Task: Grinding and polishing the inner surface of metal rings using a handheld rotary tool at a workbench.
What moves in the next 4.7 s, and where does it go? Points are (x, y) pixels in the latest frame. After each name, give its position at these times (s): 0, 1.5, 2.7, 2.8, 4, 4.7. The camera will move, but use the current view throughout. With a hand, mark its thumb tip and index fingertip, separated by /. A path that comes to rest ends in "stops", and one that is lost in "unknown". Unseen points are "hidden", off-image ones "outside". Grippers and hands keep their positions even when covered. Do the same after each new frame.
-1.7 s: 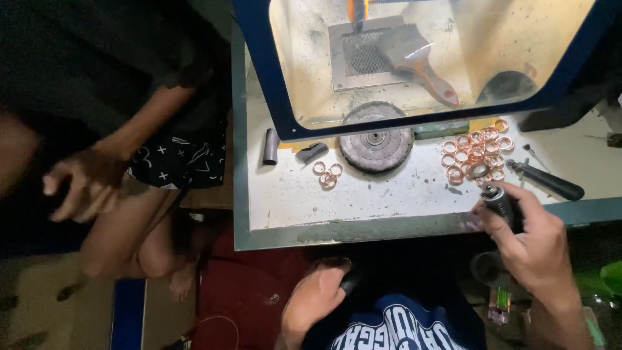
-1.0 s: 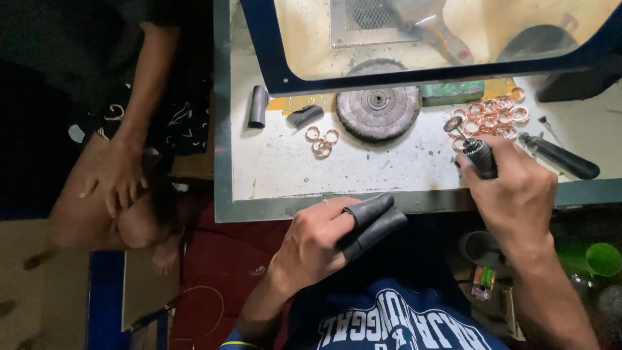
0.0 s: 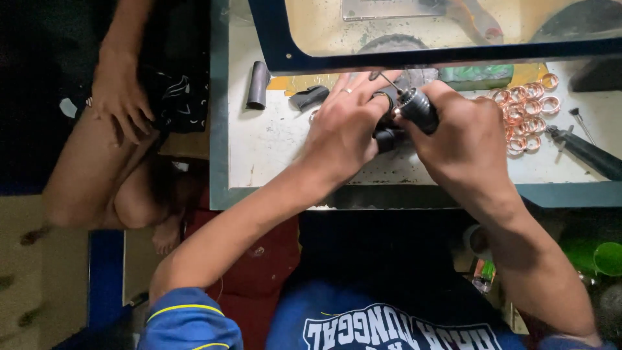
handheld rotary tool: (415, 107) (521, 109) (520, 105) (521, 104) (426, 140) (427, 141)
left hand: (370, 129)/(387, 113) (362, 117)/(360, 138) (351, 117)/(353, 135) (358, 113)/(377, 125) (352, 108)/(356, 124) (358, 109)/(384, 118)
right hand: (400, 117)/(416, 104) (509, 119)/(536, 89) (510, 117)/(537, 86) (511, 116)/(536, 84) (423, 154)/(434, 123) (426, 155)/(436, 129)

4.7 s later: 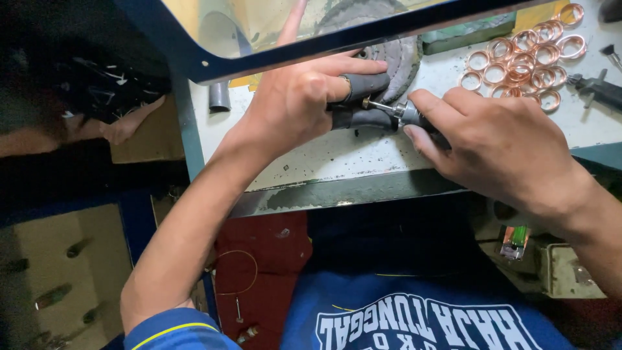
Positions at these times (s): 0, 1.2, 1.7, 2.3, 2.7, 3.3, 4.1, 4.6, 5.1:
left hand: (326, 91)/(357, 97) (321, 92)/(337, 107) (321, 96)/(339, 106) (325, 93)/(328, 108) (322, 95)/(335, 106) (328, 92)/(350, 100) (323, 92)/(334, 106) (324, 92)/(354, 96) (322, 94)/(330, 108)

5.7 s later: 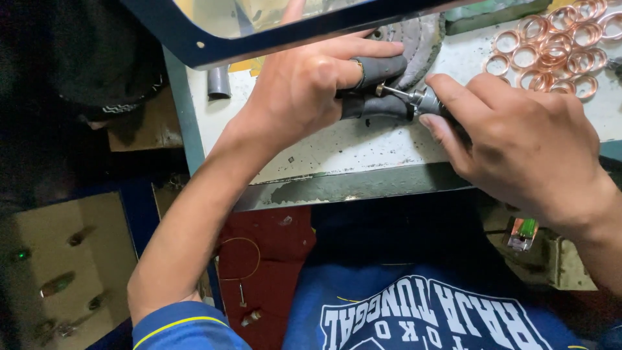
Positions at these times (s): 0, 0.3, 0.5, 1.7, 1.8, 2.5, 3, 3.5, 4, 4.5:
handheld rotary tool: (431, 102) (433, 102) (433, 102) (522, 100) (535, 92) (425, 113) (423, 112) (424, 111) (469, 119) (518, 82)
left hand: (333, 81)/(363, 87) (336, 82)/(368, 87) (333, 82)/(356, 91) (325, 78)/(326, 107) (328, 68)/(332, 113) (321, 78)/(326, 106) (335, 76)/(339, 105) (333, 77)/(346, 101) (322, 81)/(328, 110) (283, 98)/(279, 146)
right hand: (427, 119)/(437, 77) (431, 121)/(438, 76) (431, 122)/(439, 77) (515, 117)/(527, 74) (525, 108)/(541, 62) (424, 132)/(431, 89) (425, 131)/(435, 87) (429, 129)/(436, 89) (457, 136)/(476, 91) (483, 102)/(509, 57)

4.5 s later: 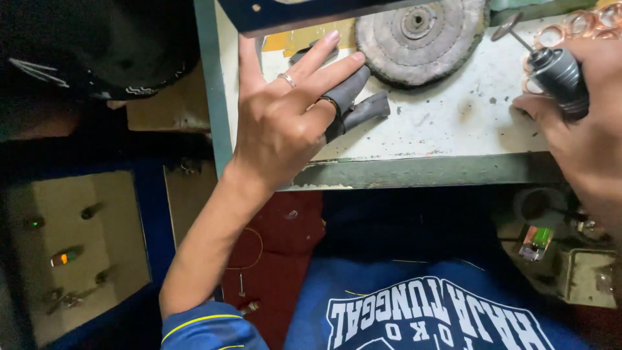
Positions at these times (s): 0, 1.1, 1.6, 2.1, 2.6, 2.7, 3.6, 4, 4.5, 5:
handheld rotary tool: (559, 80) (455, 65) (457, 32) (460, 33) (461, 28) (458, 31) (608, 25) (599, 28) (597, 47) (478, 94)
copper-coloured ring: (534, 87) hidden (423, 68) (418, 69) (417, 71) (417, 71) (415, 74) stops
left hand: (323, 76)/(313, 125) (323, 92)/(290, 122) (318, 100)/(312, 126) (379, 107)/(354, 85) (368, 96)/(377, 88) (370, 96)/(384, 84) (366, 88)/(381, 105) (363, 88)/(381, 103) (356, 74)/(374, 101) (362, 66)/(376, 89)
right hand: (518, 98)/(551, 53) (453, 85)/(462, 59) (433, 47)/(469, 13) (426, 62)/(445, 57) (428, 64)/(449, 32) (428, 66)/(440, 28) (586, 25)/outside (583, 30)/outside (574, 47)/(609, 0) (471, 113)/(481, 71)

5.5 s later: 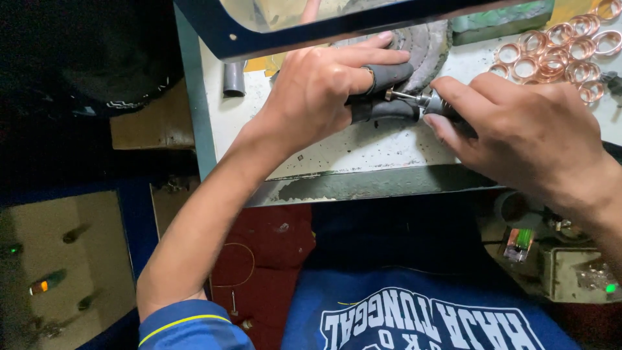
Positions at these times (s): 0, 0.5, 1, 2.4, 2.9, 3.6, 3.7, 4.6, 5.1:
left hand: (367, 86)/(395, 82) (385, 93)/(395, 80) (364, 82)/(394, 79) (355, 80)/(367, 95) (340, 85)/(344, 105) (343, 82)/(350, 101) (341, 85)/(345, 101) (337, 85)/(344, 99) (336, 84)/(339, 100)
right hand: (434, 119)/(445, 84) (435, 120)/(449, 86) (434, 121)/(452, 85) (438, 114)/(444, 76) (439, 116)/(445, 78) (440, 117)/(449, 80) (441, 117)/(449, 81) (437, 114)/(447, 76) (447, 115)/(452, 80)

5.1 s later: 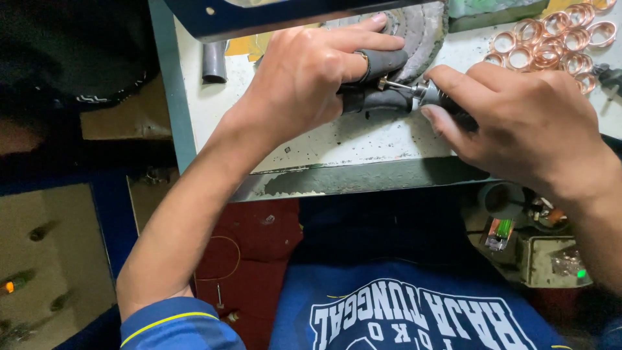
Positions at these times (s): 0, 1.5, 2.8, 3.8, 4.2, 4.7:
handheld rotary tool: (434, 94) (434, 95) (433, 93) (434, 97) (501, 96) (517, 92)
left hand: (323, 76)/(327, 93) (324, 77)/(331, 91) (325, 74)/(323, 90) (328, 74)/(338, 93) (322, 71)/(333, 96) (341, 63)/(378, 91)
right hand: (436, 110)/(442, 74) (434, 110)/(441, 73) (431, 108)/(440, 71) (435, 114)/(446, 76) (492, 106)/(501, 69) (506, 101)/(515, 67)

